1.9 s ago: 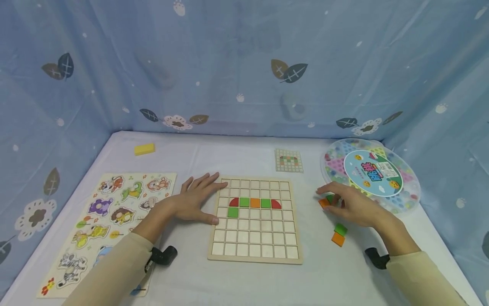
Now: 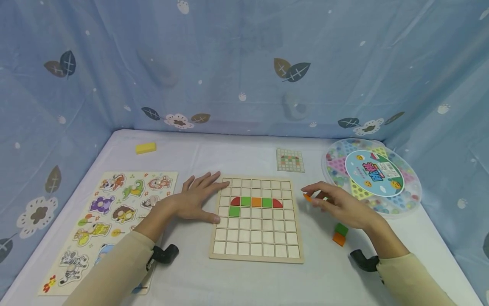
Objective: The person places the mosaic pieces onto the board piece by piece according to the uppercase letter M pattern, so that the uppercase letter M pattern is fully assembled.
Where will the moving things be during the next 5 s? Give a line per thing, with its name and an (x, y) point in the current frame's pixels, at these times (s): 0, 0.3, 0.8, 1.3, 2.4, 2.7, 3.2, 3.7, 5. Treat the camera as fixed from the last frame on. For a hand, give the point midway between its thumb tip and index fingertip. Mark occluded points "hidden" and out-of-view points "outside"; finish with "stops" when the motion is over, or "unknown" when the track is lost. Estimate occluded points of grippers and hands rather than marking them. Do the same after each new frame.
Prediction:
orange square mosaic tile: (308, 198) (299, 199) (285, 197) (268, 200) (239, 210) (235, 216) (232, 220) stops
right hand: (310, 198) (302, 199) (287, 198) (269, 201) (237, 212) (233, 219) (229, 222) (229, 222) (273, 212)

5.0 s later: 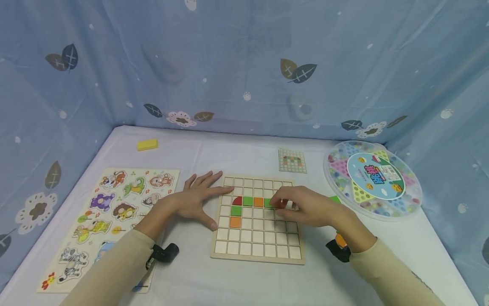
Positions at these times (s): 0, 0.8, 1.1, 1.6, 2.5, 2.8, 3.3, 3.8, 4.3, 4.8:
green square mosaic tile: (343, 232) (343, 232) (343, 232) (343, 232) (343, 232) (341, 229) (335, 220) (319, 209) (304, 202) (288, 198)
right hand: (276, 213) (308, 211) (319, 216) (331, 221) (343, 231) (341, 231) (336, 222) (320, 211) (306, 204) (291, 200)

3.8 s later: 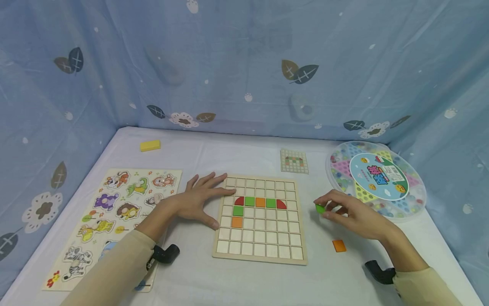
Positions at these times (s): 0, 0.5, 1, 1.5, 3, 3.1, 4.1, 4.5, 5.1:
green square mosaic tile: (321, 209) (306, 202) (289, 198) (278, 200) (261, 212) stops
right hand: (322, 211) (307, 204) (292, 200) (280, 202) (260, 213) (260, 213) (268, 211) (284, 209) (309, 204)

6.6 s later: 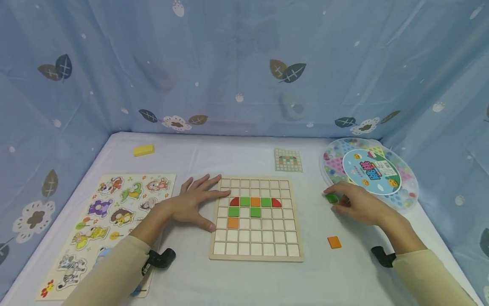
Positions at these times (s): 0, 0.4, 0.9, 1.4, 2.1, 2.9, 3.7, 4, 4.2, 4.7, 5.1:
green square mosaic tile: (332, 198) (334, 201) (325, 199) (317, 193) (299, 193) (279, 199) (277, 207) (277, 210) stops
right hand: (331, 202) (334, 204) (326, 201) (318, 195) (300, 195) (281, 201) (276, 209) (275, 211) (275, 212) (275, 212) (285, 212)

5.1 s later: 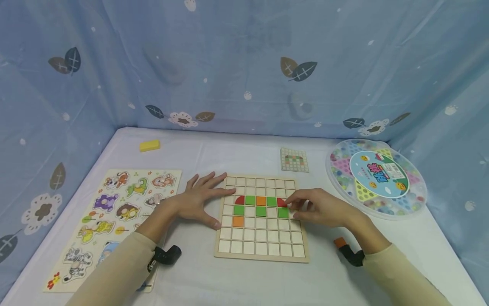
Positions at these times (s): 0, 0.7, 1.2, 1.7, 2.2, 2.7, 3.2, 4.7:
orange square mosaic tile: (340, 242) (340, 242) (340, 242) (340, 242) (337, 237) (332, 221) (326, 212) (287, 212)
right hand: (291, 213) (316, 225) (330, 235) (335, 243) (332, 235) (329, 217) (328, 214) (287, 213)

